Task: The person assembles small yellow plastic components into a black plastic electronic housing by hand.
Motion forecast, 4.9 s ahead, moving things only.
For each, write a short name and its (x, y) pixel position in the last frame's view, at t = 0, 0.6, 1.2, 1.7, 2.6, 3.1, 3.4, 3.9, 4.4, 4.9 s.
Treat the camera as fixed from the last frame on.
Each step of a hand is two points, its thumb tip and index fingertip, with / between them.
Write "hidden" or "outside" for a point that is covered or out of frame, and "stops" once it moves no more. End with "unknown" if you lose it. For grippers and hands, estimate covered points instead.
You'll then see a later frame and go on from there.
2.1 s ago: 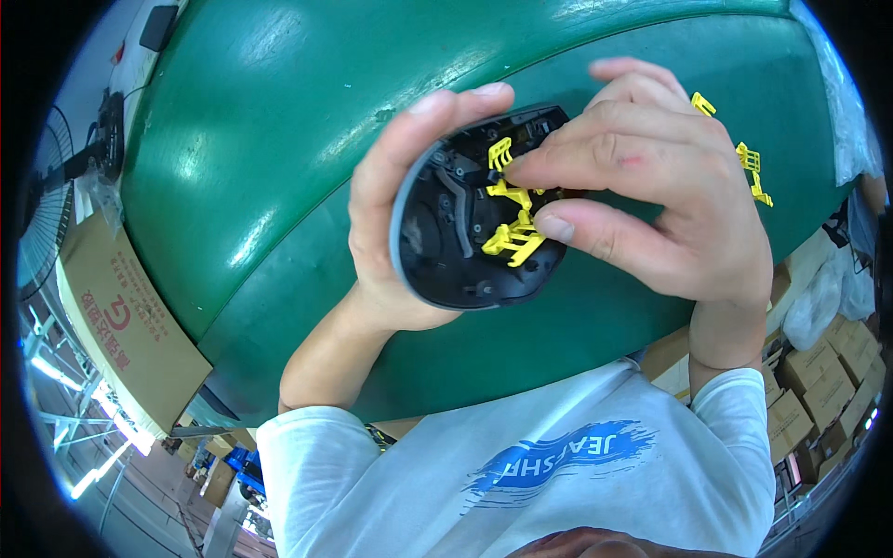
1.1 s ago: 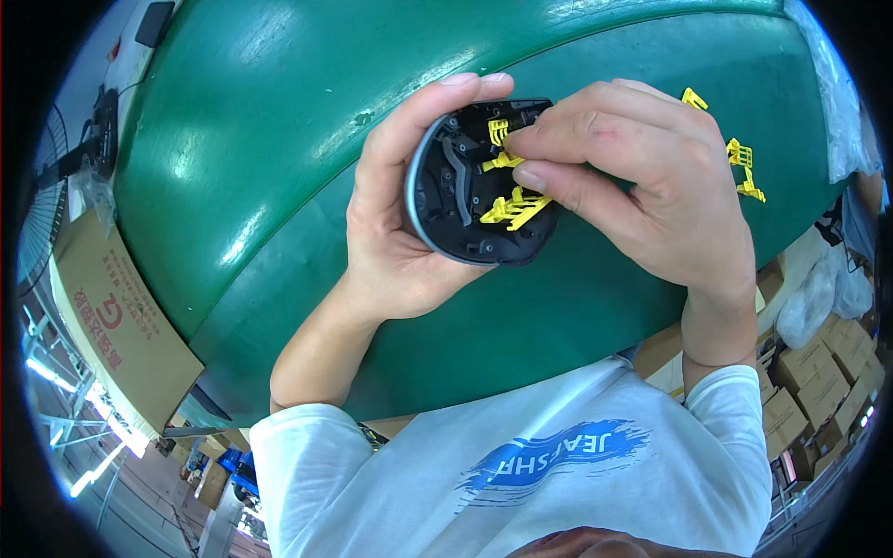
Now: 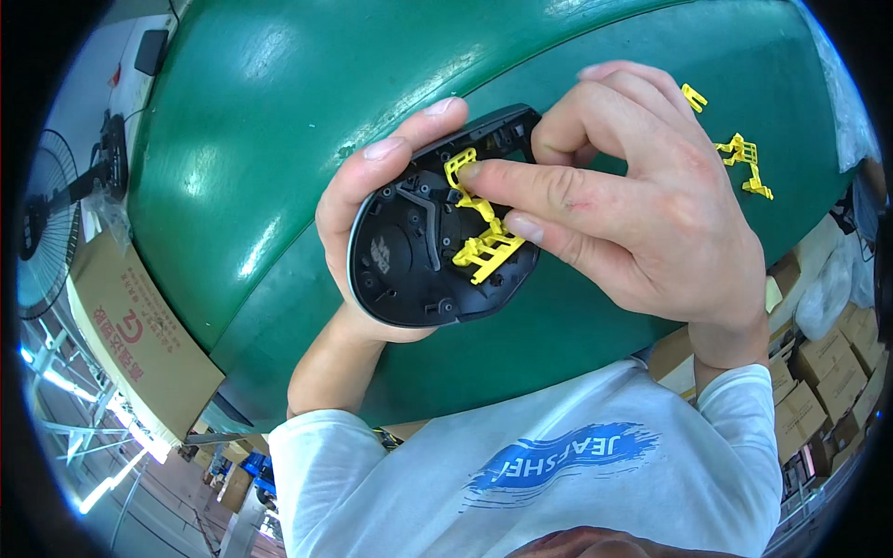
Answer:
black and grey mouse housing: (440, 223) (450, 235) (427, 230) (437, 235) (427, 197) (280, 383) (283, 416) (368, 409) hidden hidden
yellow plastic button piece: (466, 184) (475, 194) (464, 189) (468, 192) (454, 167) hidden hidden hidden hidden hidden
left hand: (511, 313)/(395, 128) (328, 234)/(386, 106) (380, 171)/(356, 106) (372, 176)/(370, 115) (507, 253)/(362, 84) (333, 377)/(196, 375) (296, 411)/(273, 414) (370, 407)/(373, 406) (373, 382)/(372, 374) (372, 449)/(370, 445)
right hand: (538, 231)/(493, 184) (539, 235)/(485, 184) (541, 224)/(502, 164) (535, 242)/(494, 181) (518, 189)/(478, 150) (483, 238)/(451, 222) (491, 198)/(463, 172) (486, 152)/(460, 126) (496, 141)/(465, 118) (523, 145)/(486, 116)

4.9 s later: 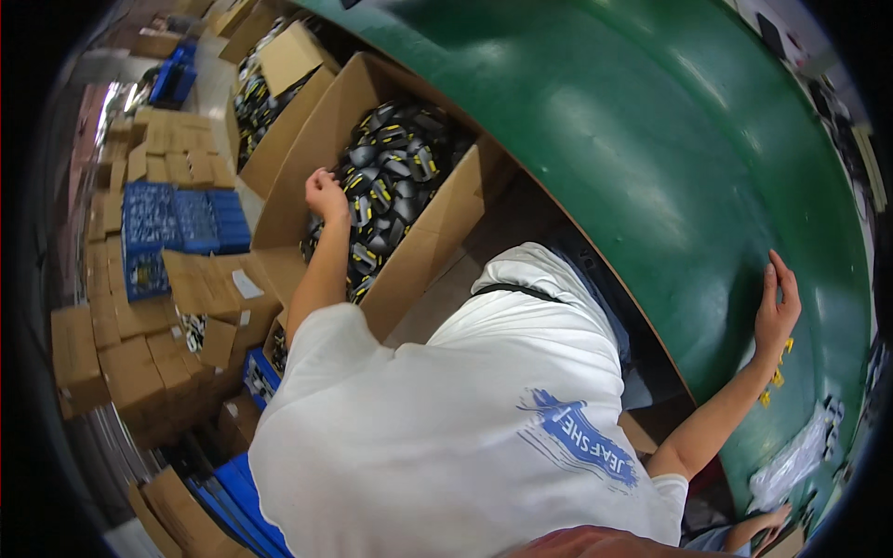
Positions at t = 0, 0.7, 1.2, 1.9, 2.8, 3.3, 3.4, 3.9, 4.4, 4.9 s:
black and grey mouse housing: hidden hidden hidden (829, 389) (805, 268) (743, 354) (746, 346) (759, 334) stops
yellow plastic button piece: (765, 398) (765, 398) (763, 394) (760, 390) (757, 379) (745, 381) (749, 381) (777, 371) (770, 346) (768, 345)
left hand: (323, 168)/(324, 165) outside (760, 553)/(757, 551) (827, 391)/(840, 378) (794, 270)/(815, 265) (727, 345)/(753, 362) (727, 339)/(756, 353) (737, 338)/(779, 336) stops
right hand: (770, 265)/(771, 248) (732, 392)/(757, 394) (754, 373)/(762, 369) (748, 382)/(755, 384) (744, 385)/(754, 381) (736, 388)/(744, 386) (740, 387)/(748, 384) (760, 381)/(772, 381) (750, 361)/(761, 356) (749, 361)/(763, 354)

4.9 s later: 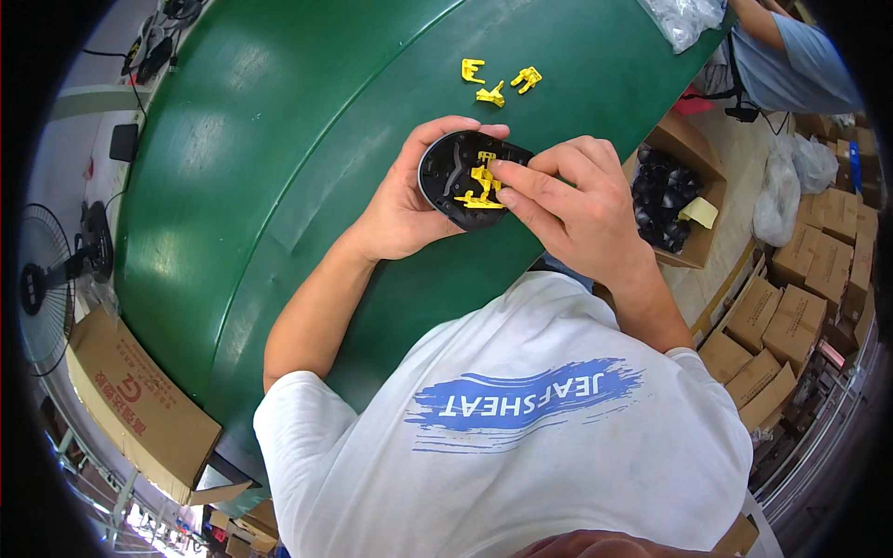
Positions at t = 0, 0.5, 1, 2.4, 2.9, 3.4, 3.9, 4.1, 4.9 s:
black and grey mouse housing: (469, 179) (468, 176) (236, 283) hidden hidden hidden hidden hidden hidden
yellow plastic button piece: (484, 172) (482, 170) (243, 282) hidden hidden hidden hidden hidden hidden
black and grey mouse housing: outside outside outside outside outside outside outside (370, 105) (448, 163)
yellow plastic button piece: (526, 80) (526, 80) (526, 80) (540, 83) (539, 76) (553, 91) (548, 82) (547, 88) (538, 164)
left hand: (485, 224)/(479, 121) (480, 221)/(481, 119) (237, 329)/(218, 250) (220, 466)/(207, 480) outside outside outside (345, 140)/(354, 67) (445, 207)/(432, 118)
right hand: (512, 197)/(500, 177) (510, 196)/(498, 175) (544, 102)/(541, 66) (540, 91)/(531, 76) (541, 83)/(537, 77) (546, 95)/(548, 86) (541, 86)/(546, 78) (548, 83)/(547, 73) (524, 168)/(546, 163)

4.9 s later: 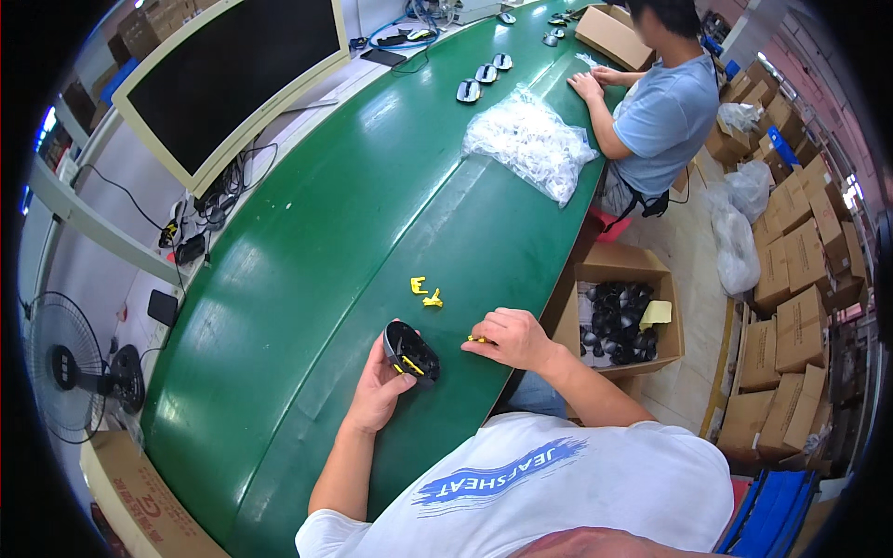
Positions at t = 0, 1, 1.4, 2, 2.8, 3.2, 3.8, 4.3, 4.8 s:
black and grey mouse housing: (412, 352) (410, 362) (398, 374) (418, 374) (408, 373) (398, 367) hidden hidden hidden
yellow plastic button piece: (476, 339) (450, 353) (417, 372) (421, 366) (418, 372) (410, 367) hidden hidden hidden
left hand: (416, 380)/(399, 323) (415, 394)/(400, 324) (414, 405)/(391, 330) (431, 402)/(408, 340) (426, 406)/(396, 335) (412, 398)/(384, 327) (232, 525)/(234, 516) outside outside
right hand: (468, 344)/(482, 336) (456, 362)/(453, 347) (430, 381)/(433, 375) (437, 380)/(432, 374) (443, 383)/(427, 368) (443, 376)/(429, 364) (411, 306)/(407, 273) (408, 296)/(405, 290) (421, 291)/(419, 282)

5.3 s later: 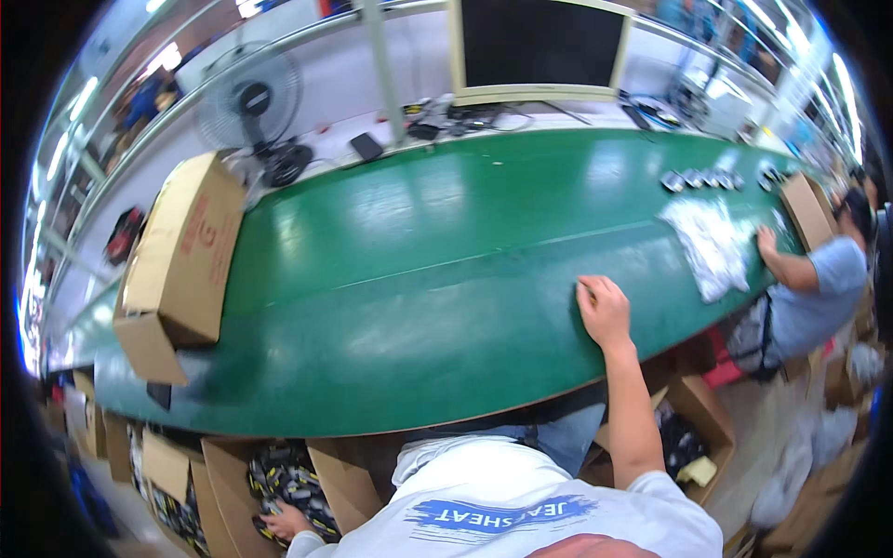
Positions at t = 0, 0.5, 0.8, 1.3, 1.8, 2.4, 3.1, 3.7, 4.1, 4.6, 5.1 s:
yellow plastic button piece: hidden hidden hidden hidden (560, 227) (538, 228) (533, 221) (541, 235) (633, 192) (599, 202) (538, 216)
yellow plastic button piece: hidden hidden hidden hidden (585, 251) (559, 252) (549, 252) (567, 249) (630, 219) (614, 230) (567, 235)
left hand: (272, 497)/(255, 513) (269, 336)/(238, 328) (501, 236)/(495, 210) (565, 246)/(560, 231) (559, 237)/(556, 226) (536, 241)/(536, 231) (510, 237)/(511, 227) (531, 243)/(528, 233) (532, 248)/(532, 242) (539, 252)/(538, 245) (549, 248)/(547, 241)
right hand: (585, 286)/(584, 280) (538, 219)/(536, 214) (546, 227)/(542, 226) (584, 225)/(579, 228) (584, 227)/(577, 223) (544, 236)/(542, 231) (532, 231)/(528, 233) (547, 232)/(536, 234) (631, 198)/(628, 193) (605, 208)/(599, 208) (549, 218)/(547, 217)

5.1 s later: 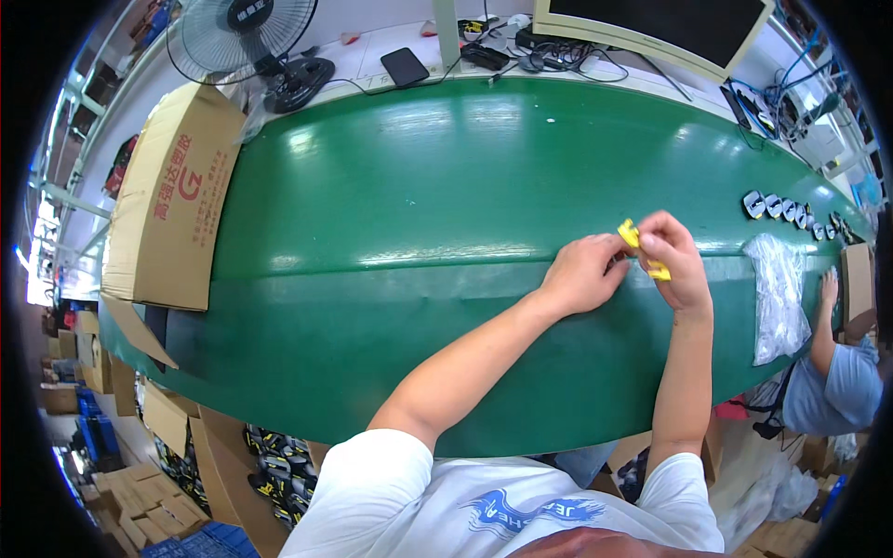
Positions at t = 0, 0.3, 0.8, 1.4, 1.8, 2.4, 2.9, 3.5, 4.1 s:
black and grey mouse housing: (754, 204) (754, 204) (754, 204) (754, 204) (754, 204) (754, 204) (750, 205) (728, 160) (582, 254)
yellow plastic button piece: (629, 233) (528, 50) (504, 46) hidden hidden hidden hidden hidden hidden
yellow plastic button piece: (659, 272) (551, 75) (522, 65) (627, 244) (618, 243) (615, 233) (614, 230) stops
left hand: (622, 263)/(621, 251) (624, 266)/(626, 255) (627, 261)/(622, 251) (618, 258)/(617, 249) (597, 237)/(592, 238) (592, 221)/(590, 223) (748, 214)/(749, 197) (714, 173)/(721, 153) (549, 234)/(584, 236)
right hand: (638, 233)/(635, 228) (540, 56)/(536, 58) (506, 49)/(512, 49) (620, 202)/(611, 201) (616, 253)/(604, 224) (611, 236)/(603, 223) (598, 229)/(592, 214) (614, 231)/(616, 206) (618, 229)/(619, 220)

